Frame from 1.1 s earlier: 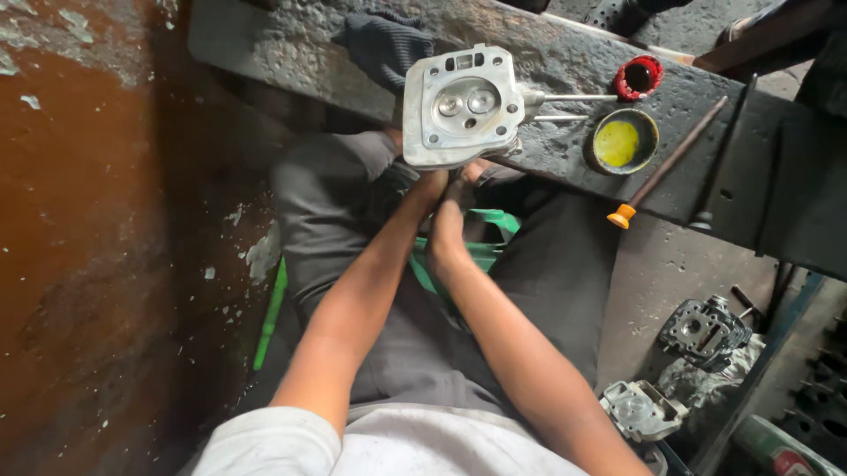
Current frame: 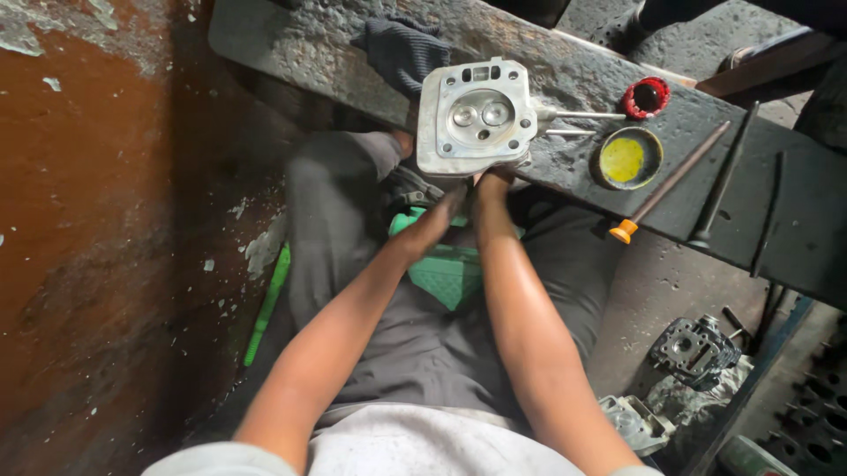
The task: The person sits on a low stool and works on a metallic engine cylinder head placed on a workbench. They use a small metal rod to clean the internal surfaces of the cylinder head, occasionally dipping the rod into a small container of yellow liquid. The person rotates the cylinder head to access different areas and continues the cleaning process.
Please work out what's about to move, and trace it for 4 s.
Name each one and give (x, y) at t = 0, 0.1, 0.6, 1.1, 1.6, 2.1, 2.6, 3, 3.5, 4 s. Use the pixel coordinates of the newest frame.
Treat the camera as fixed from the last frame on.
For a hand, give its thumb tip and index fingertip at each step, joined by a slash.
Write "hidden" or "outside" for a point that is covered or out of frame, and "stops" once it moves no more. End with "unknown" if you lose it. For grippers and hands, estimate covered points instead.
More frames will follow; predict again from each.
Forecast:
silver engine cylinder head: (476, 116) (476, 116) (476, 116) (465, 171) (472, 191) (465, 143) (467, 113) (463, 105) stops
thin black metal rod: hidden hidden hidden hidden hidden hidden (459, 208) (452, 206) (457, 204) (456, 165)
left hand: (451, 190)/(464, 182) (450, 189)/(462, 184) (449, 183)/(461, 177) (435, 193)/(453, 186) (375, 182)/(402, 163) (416, 134)/(400, 113) (381, 90)/(379, 79) (374, 156)/(366, 134) (393, 152)/(393, 139) (417, 182)/(405, 167)
right hand: (498, 157)/(483, 155) (498, 156)/(485, 155) (496, 155)/(492, 153) (480, 151)/(476, 147) (468, 157)/(460, 148) (475, 161)/(468, 149) (482, 206)/(475, 192) (457, 206)/(455, 179) (459, 210)/(456, 179) (454, 194)/(462, 160)

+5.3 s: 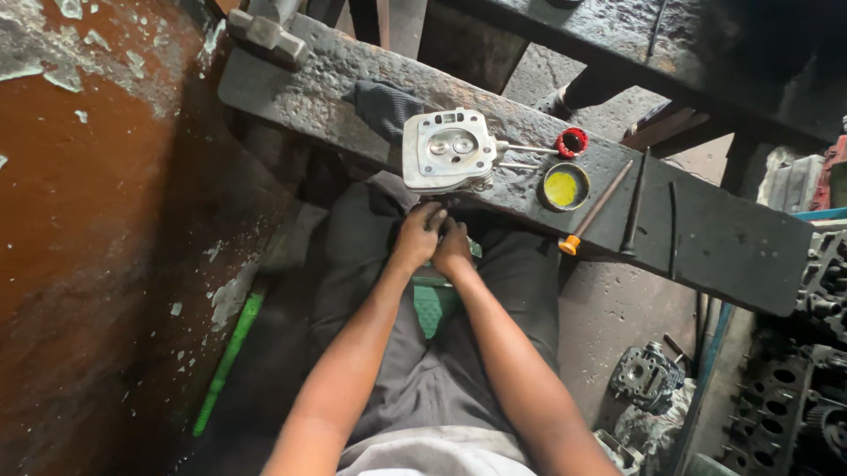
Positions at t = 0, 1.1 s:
right hand: (430, 238)/(440, 222) (454, 264)/(457, 236)

